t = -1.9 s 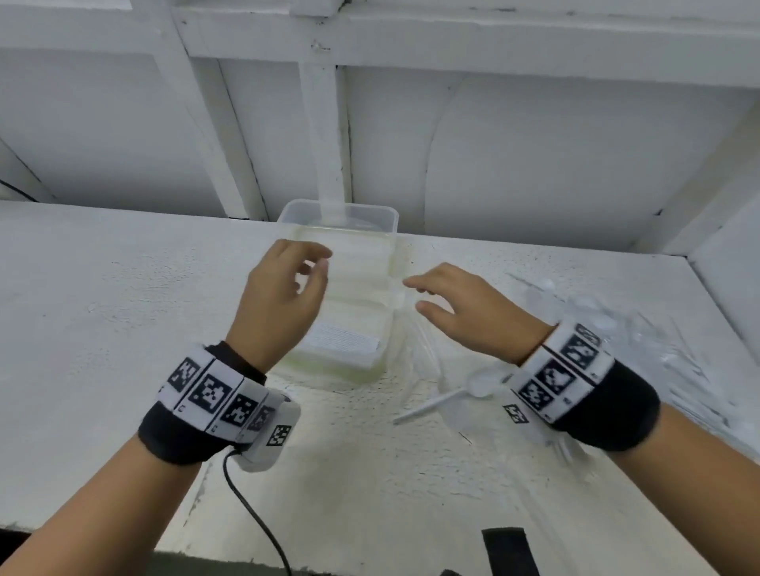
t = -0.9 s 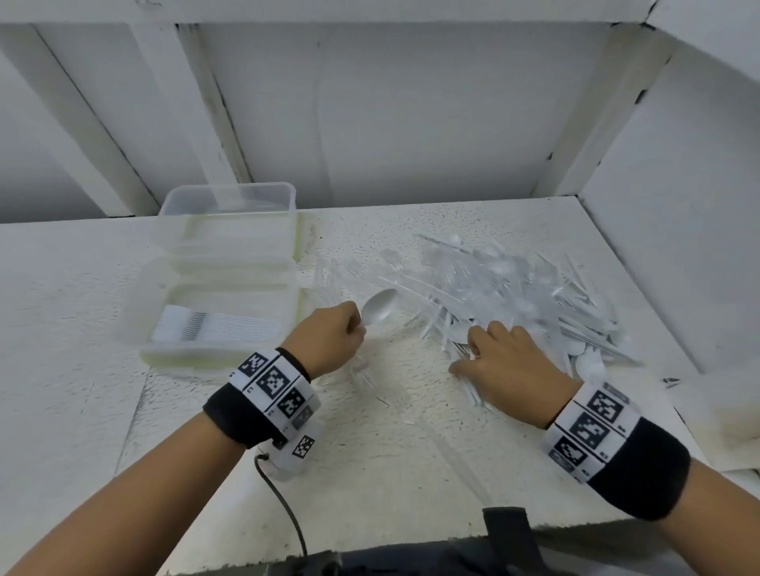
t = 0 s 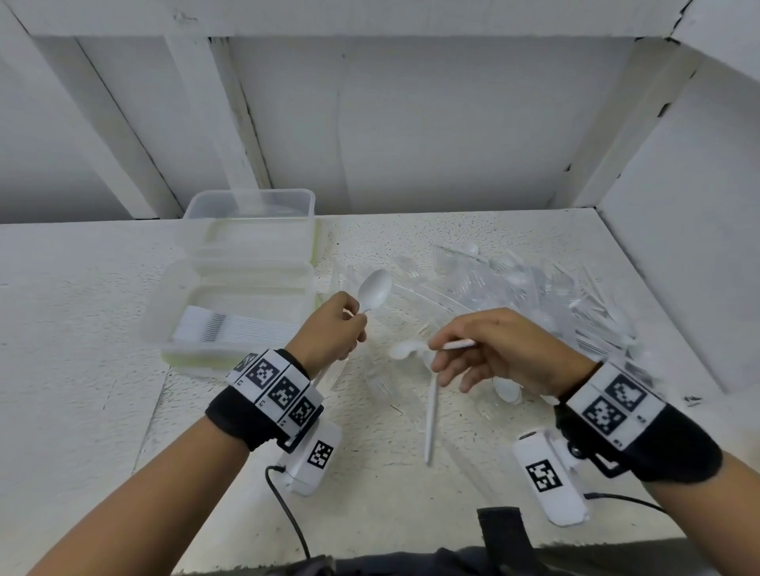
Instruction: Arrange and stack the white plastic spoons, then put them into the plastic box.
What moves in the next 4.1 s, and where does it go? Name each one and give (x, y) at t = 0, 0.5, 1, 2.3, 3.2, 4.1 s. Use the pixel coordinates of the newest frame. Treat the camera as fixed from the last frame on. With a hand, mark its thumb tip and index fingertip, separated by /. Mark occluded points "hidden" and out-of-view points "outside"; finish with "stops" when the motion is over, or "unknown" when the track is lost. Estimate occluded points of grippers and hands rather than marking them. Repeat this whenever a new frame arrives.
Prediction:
white plastic spoons: (366, 302) (435, 359) (404, 333) (383, 288) (381, 311) (328, 305)
white plastic spoons: (433, 347) (523, 304) (482, 289) (488, 341) (478, 281) (419, 236)
left hand: (363, 312)/(363, 314) (444, 380)/(414, 382) (397, 345)/(391, 366) (379, 304)/(383, 312) (378, 327)/(374, 352) (331, 287)/(337, 288)
right hand: (445, 331)/(431, 351) (526, 332)/(511, 320) (482, 306)/(463, 312) (503, 356)/(510, 376) (479, 299)/(470, 311) (406, 250)/(416, 269)

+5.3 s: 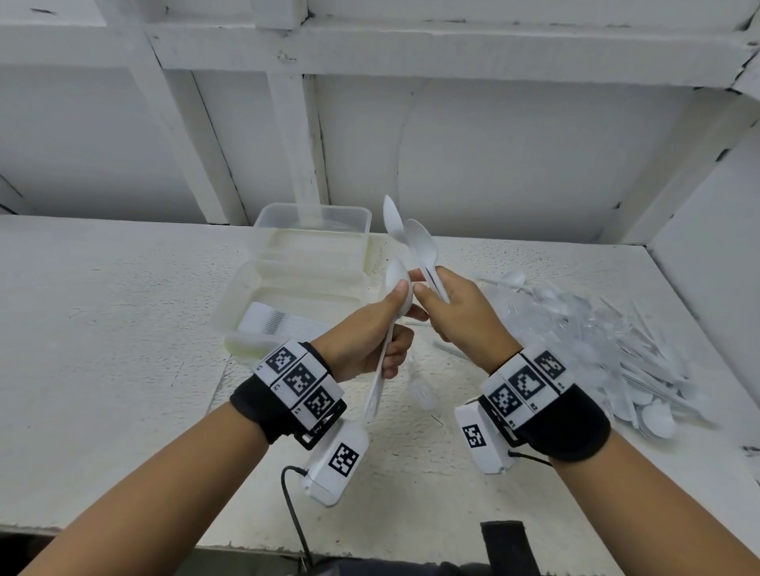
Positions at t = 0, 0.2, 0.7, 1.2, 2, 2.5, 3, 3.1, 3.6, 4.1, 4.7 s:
white plastic spoons: (389, 327) (398, 332) (407, 347) (421, 338) (391, 304) (400, 298) (402, 307) (406, 307) (399, 297) (360, 263) (316, 280)
white plastic spoons: (423, 254) (424, 255) (422, 253) (433, 242) (459, 274) (427, 279) (439, 258) (423, 262) hidden hidden hidden
left hand: (411, 277)/(432, 323) (418, 285)/(435, 335) (438, 319)/(433, 345) (429, 328)/(451, 337) (395, 286)/(407, 285) (406, 285)/(423, 291) (407, 291)/(419, 292) (411, 291)/(423, 291) (409, 286)/(421, 297) (384, 259)/(393, 272) (271, 225)/(287, 246)
right hand: (416, 278)/(404, 278) (419, 274)/(420, 299) (418, 274)/(426, 292) (428, 262)/(428, 279) (445, 288)/(433, 276) (421, 294)/(401, 276) (443, 273)/(444, 270) (431, 277)/(429, 275) (418, 274)/(398, 274) (397, 301)/(386, 272) (344, 280)/(327, 288)

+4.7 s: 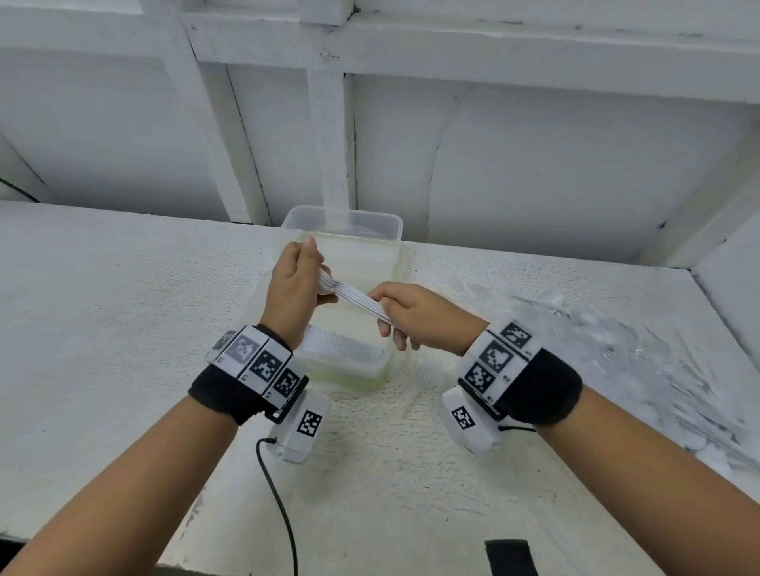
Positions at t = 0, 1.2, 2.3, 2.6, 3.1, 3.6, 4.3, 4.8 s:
white plastic spoons: (351, 296) (314, 327) hidden hidden hidden hidden hidden hidden
white plastic spoons: hidden hidden hidden hidden (521, 393) (502, 392) (443, 358) (421, 300)
white plastic spoons: hidden hidden hidden hidden hidden (485, 399) (453, 407) (446, 395)
left hand: (308, 235)/(324, 258) (257, 296)/(259, 300) (446, 338)/(459, 337) (508, 384)/(515, 365) (476, 369)/(476, 368) (465, 368)/(462, 370) (418, 332)/(400, 342) (396, 325)/(397, 334)
right hand: (381, 297)/(361, 305) (327, 320)/(331, 328) (517, 349)/(501, 335) (556, 401)/(542, 383) (554, 403)/(539, 389) (535, 388)/(523, 378) (480, 392)/(460, 378) (462, 392)/(449, 381)

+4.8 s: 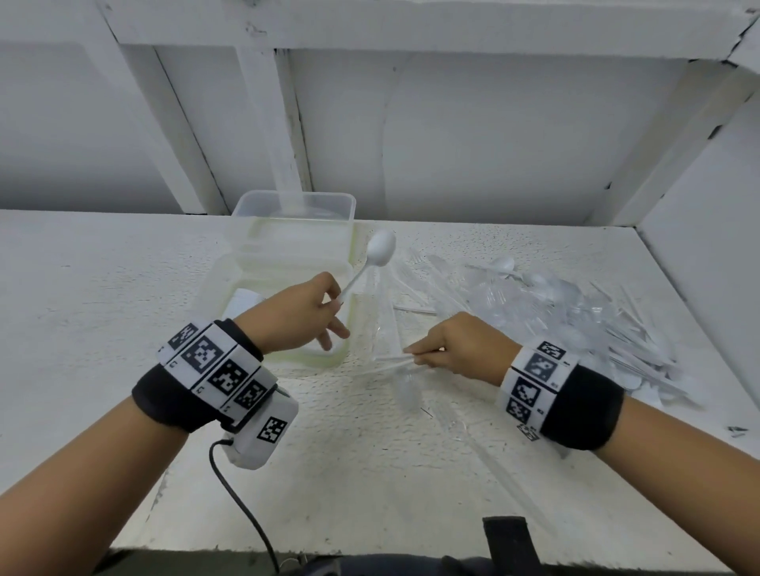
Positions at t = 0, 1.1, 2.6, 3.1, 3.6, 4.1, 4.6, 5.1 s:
white plastic spoons: (361, 271) (401, 314) (356, 288) (358, 286) (353, 268) (375, 267) (494, 225) (523, 247)
white plastic spoons: (398, 361) (499, 277) (421, 324) (416, 303) (425, 284) (483, 326) (595, 262) (597, 210)
left hand: (342, 298)/(342, 306) (377, 328)/(370, 347) (348, 311)/(342, 325) (352, 309)/(346, 323) (345, 289)/(353, 311) (365, 285)/(383, 295) (485, 242)/(472, 267) (502, 264)/(491, 264)
right hand: (413, 357)/(402, 349) (488, 289)/(481, 294) (440, 340)/(438, 353) (422, 323)/(421, 333) (422, 301)/(426, 315) (474, 333)/(465, 324) (568, 274)/(567, 281) (586, 235)/(577, 242)

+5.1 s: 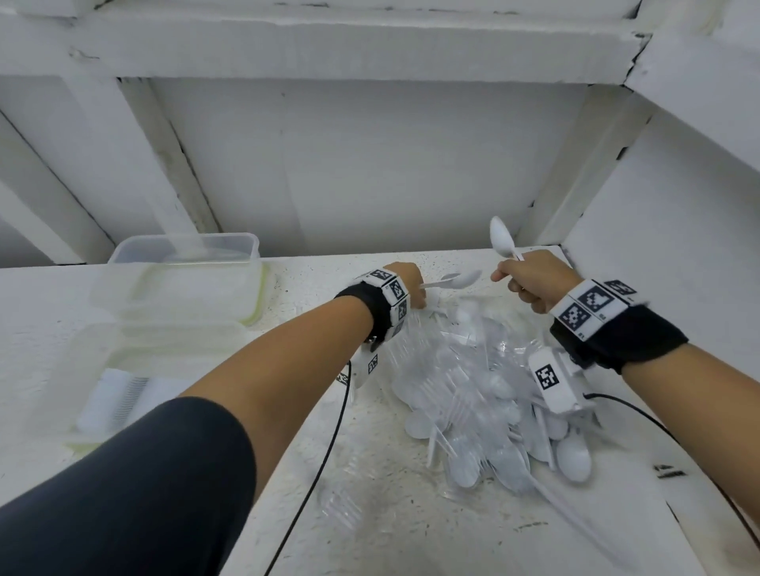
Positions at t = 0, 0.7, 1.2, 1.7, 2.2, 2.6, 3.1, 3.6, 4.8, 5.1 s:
white plastic spoons: (445, 281) (409, 270) (344, 251) (331, 256) (291, 301) (245, 327) (255, 327) (256, 384) (270, 406) (272, 377)
white plastic spoons: (509, 247) (466, 248) (409, 258) (425, 207) (366, 234) (363, 250) (343, 277) (317, 270) (322, 286) (319, 277)
white plastic spoon: hidden hidden (414, 300) (415, 267) (326, 327) (307, 346) (281, 350) (273, 369) hidden hidden
left hand: (424, 302)/(414, 301) (384, 287)/(389, 285) (336, 271)/(340, 267) (323, 276)/(338, 278) (299, 322)/(313, 333) (248, 345)/(256, 365) (246, 347)/(255, 361) (263, 372)/(301, 385) (290, 375)/(320, 387) (282, 354)/(301, 365)
right hand: (503, 271)/(494, 280) (461, 276)/(470, 277) (422, 285)/(430, 285) (437, 214)/(440, 220) (348, 258)/(361, 279) (335, 271)/(335, 287) (324, 301)/(327, 310) (309, 290)/(316, 313) (293, 305)/(270, 294) (304, 276)/(321, 267)

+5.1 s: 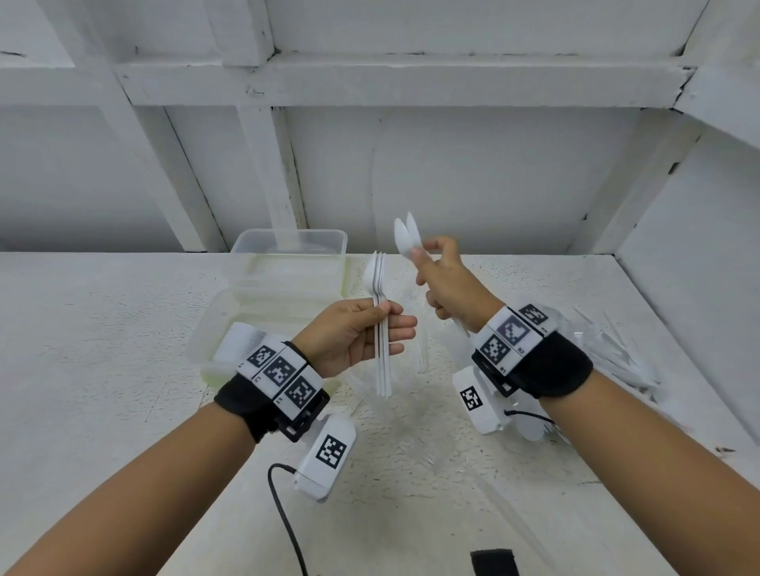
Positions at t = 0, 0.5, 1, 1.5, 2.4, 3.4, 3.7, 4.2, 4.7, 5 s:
white plastic spoons: (381, 321) (379, 310) (371, 313) (328, 285) (261, 281) (270, 327) (270, 327) (285, 327) stops
left hand: (389, 304)/(405, 311) (382, 296)/(401, 299) (375, 301)/(393, 307) (335, 266)/(348, 284) (201, 237)/(220, 272) (215, 303)/(218, 309) (216, 302)/(219, 308) (211, 268)/(213, 262) (432, 349)/(441, 347) (469, 396)/(481, 382)
right hand: (410, 245)/(416, 244) (387, 278)/(377, 279) (378, 275)/(367, 272) (350, 305)/(347, 290) (278, 285)/(273, 276) (279, 327)/(293, 331) (284, 325)/(285, 328) (295, 302)/(307, 319) (497, 367)/(486, 356) (528, 406)/(515, 389)

